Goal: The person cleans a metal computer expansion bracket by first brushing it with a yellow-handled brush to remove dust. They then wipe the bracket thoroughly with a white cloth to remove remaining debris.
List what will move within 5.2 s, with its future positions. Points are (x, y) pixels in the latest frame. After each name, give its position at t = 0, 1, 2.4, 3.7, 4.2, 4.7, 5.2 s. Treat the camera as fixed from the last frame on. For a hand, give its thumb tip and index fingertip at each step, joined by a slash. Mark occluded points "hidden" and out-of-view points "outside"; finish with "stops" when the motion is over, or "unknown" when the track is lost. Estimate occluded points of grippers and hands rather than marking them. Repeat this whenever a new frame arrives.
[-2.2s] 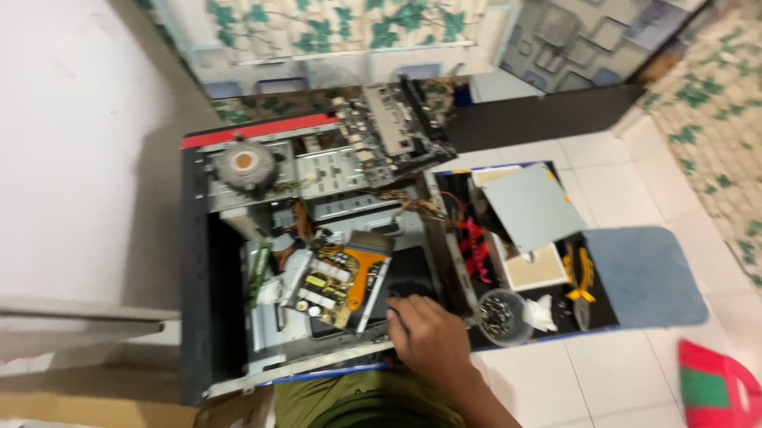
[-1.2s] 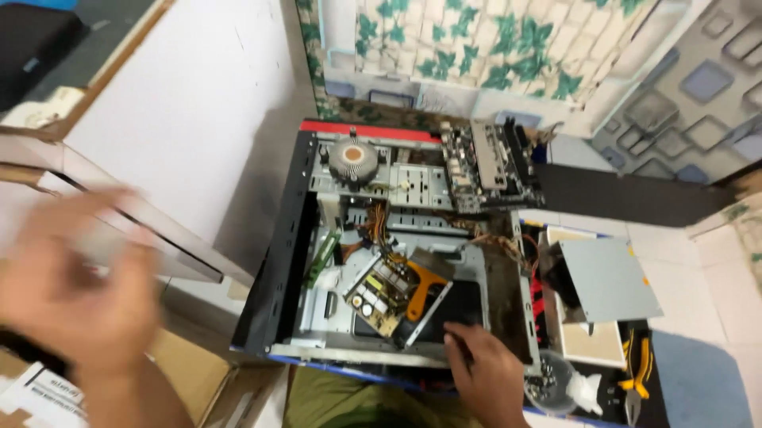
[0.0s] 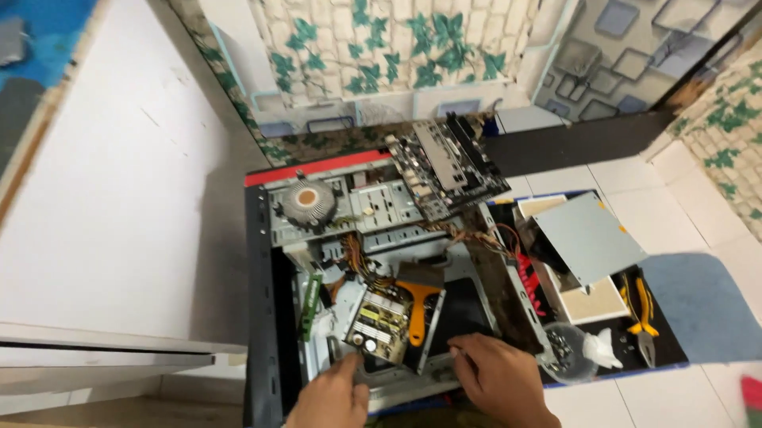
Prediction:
metal I/O shield bracket: (439, 155) (439, 155) (441, 157) (385, 183) (370, 253) stops
left hand: (357, 384)/(362, 364) (354, 365)/(358, 351) (357, 245)/(347, 256) (381, 252)/(376, 229) (362, 250)/(383, 231) (349, 239)/(383, 232) (351, 249)/(391, 240)
right hand: (456, 351)/(447, 345) (443, 339)/(425, 303) (440, 178)/(463, 170) (432, 212)/(429, 198) (680, 321)/(673, 294) (581, 390)/(565, 379) (537, 403)/(531, 390)

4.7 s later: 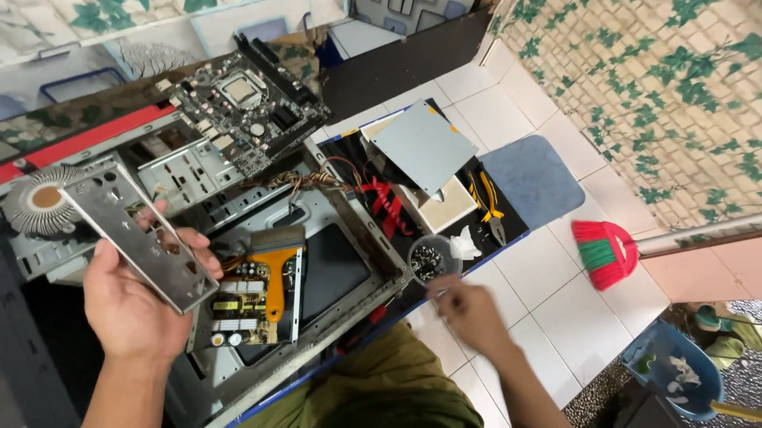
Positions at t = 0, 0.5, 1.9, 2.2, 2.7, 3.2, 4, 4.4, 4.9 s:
metal I/O shield bracket: (139, 238) (141, 239) (113, 236) (101, 235) (87, 228) (81, 225) (89, 225) (119, 250) (87, 239)
yellow-handled brush: (275, 265) (275, 265) (275, 265) (275, 265) (272, 272) (270, 261) (212, 95) (180, 180) (194, 239)
left hand: (108, 237)/(167, 211) (106, 249)/(178, 218) (88, 241)/(160, 215) (72, 240)/(140, 207) (57, 234)/(124, 195) (52, 231)/(122, 188) (49, 229)/(118, 184) (68, 226)/(149, 209) (43, 234)/(112, 207)
right hand: (449, 293)/(434, 288) (416, 321)/(410, 310) (498, 229)/(507, 221) (480, 201)/(480, 192) (284, 324)/(251, 304) (274, 287)/(239, 274) (198, 88)/(188, 83) (111, 189)/(139, 179) (122, 260)/(138, 269)

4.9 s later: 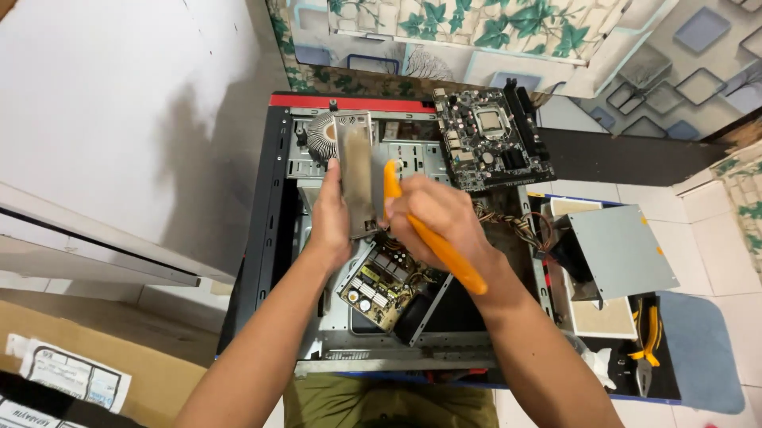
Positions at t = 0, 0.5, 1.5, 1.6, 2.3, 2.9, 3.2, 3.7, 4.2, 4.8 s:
metal I/O shield bracket: (356, 176) (368, 187) (343, 167) (348, 166) (377, 191) (356, 170) (374, 188) (375, 189) (369, 185) (370, 181)
yellow-handled brush: (413, 216) (419, 217) (399, 232) (399, 225) (432, 203) (405, 231) (425, 210) stops
left hand: (341, 159)/(371, 161) (348, 161)/(369, 169) (322, 159)/(364, 155) (321, 160)/(361, 158) (359, 164)/(397, 187) (338, 157)/(380, 161) (348, 164)/(388, 172) (358, 167)/(385, 186) (356, 161)/(379, 183) (348, 161)/(375, 172)
right hand: (387, 208)/(393, 220) (394, 205)/(398, 220) (378, 222)/(364, 184) (379, 221)/(366, 183) (409, 186)/(408, 141) (382, 216)/(370, 179) (396, 204)/(386, 167) (395, 200)/(390, 161) stops

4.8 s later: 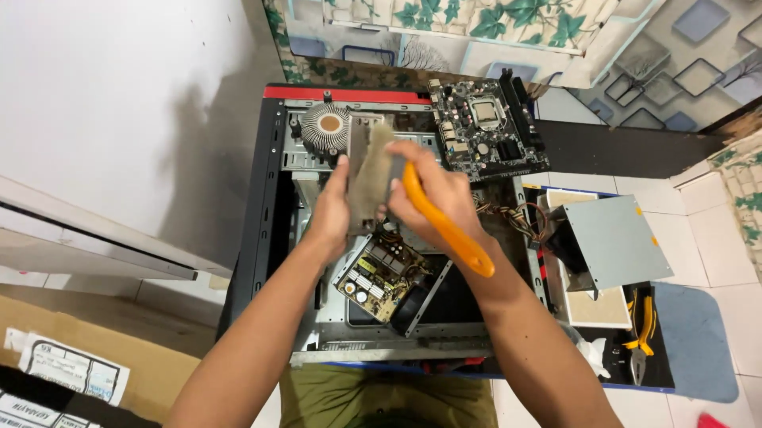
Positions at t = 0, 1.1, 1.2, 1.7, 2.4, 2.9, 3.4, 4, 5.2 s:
metal I/O shield bracket: (364, 175) (374, 186) (377, 190) (372, 187) (370, 181) (368, 183) (367, 180) (363, 177) (349, 169)
yellow-handled brush: (421, 202) (426, 188) (435, 185) (432, 187) (465, 166) (446, 171) (434, 182) (456, 176) (417, 199)
left hand: (342, 155)/(370, 166) (352, 161)/(385, 181) (359, 163)/(395, 191) (347, 156)/(389, 187) (353, 160)/(398, 172) (350, 163)/(396, 169) (354, 161)/(387, 190) (340, 157)/(388, 167) (330, 152)/(371, 165)
right hand: (392, 191)/(381, 158) (398, 177)/(385, 170) (408, 169)/(398, 159) (400, 176)/(386, 172) (439, 151)/(467, 120) (433, 156)/(473, 110) (411, 179)/(436, 129) (434, 164)/(470, 114) (380, 186)/(396, 178)

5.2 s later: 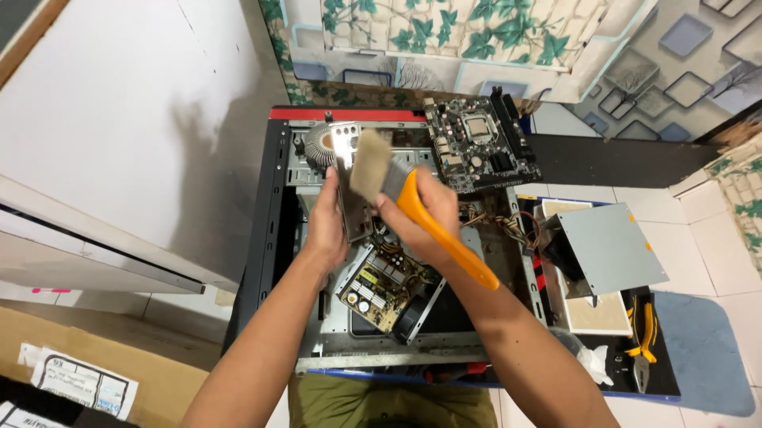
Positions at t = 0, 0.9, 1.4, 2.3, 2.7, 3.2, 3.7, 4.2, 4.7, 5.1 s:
metal I/O shield bracket: (350, 182) (330, 172) (340, 179) (353, 184) (355, 181) (350, 188) (349, 179) (374, 194) (342, 176) (335, 171)
yellow-handled brush: (414, 208) (384, 239) (412, 213) (395, 194) (378, 202) (435, 181) (393, 198) (468, 169) (418, 186) (392, 202)
left hand: (332, 166)/(371, 178) (309, 167)/(355, 161) (324, 162)/(357, 161) (334, 171)/(370, 171) (324, 169)/(367, 170) (327, 170)/(364, 186) (326, 169)/(367, 170) (363, 181)/(396, 196) (321, 166)/(359, 164) (316, 164)/(359, 158)
right hand: (379, 197)/(394, 189) (356, 241)/(362, 229) (376, 195)/(391, 208) (364, 204)/(391, 218) (359, 221)/(373, 214) (393, 180)/(399, 174) (370, 208)/(376, 198) (416, 165)/(427, 160) (378, 204)/(383, 194) (377, 212)/(377, 206)

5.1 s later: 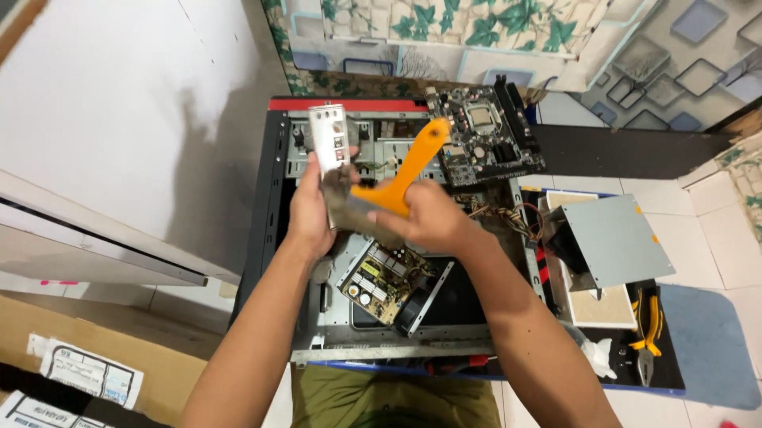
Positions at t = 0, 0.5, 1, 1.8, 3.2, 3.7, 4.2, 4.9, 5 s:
metal I/O shield bracket: (332, 163) (349, 176) (352, 177) (337, 168) (366, 183) (366, 194) (367, 192) (363, 181) (365, 183)
yellow-handled brush: (391, 194) (435, 160) (437, 163) (382, 196) (441, 162) (442, 163) (447, 157) (462, 144) (483, 146)
left hand: (313, 156)/(357, 150) (330, 160)/(366, 161) (328, 163)/(364, 164) (311, 160)/(355, 155) (347, 173)/(381, 181) (353, 173)/(385, 190) (354, 173)/(385, 189) (346, 167)/(384, 181) (347, 167)/(386, 175)
right hand: (376, 205)/(376, 199) (385, 177)/(398, 177) (389, 176)/(396, 168) (366, 211)/(368, 196) (399, 170)/(409, 169) (406, 167)/(412, 170) (411, 161)/(418, 167) (413, 157)/(423, 168) (433, 149)/(442, 154)

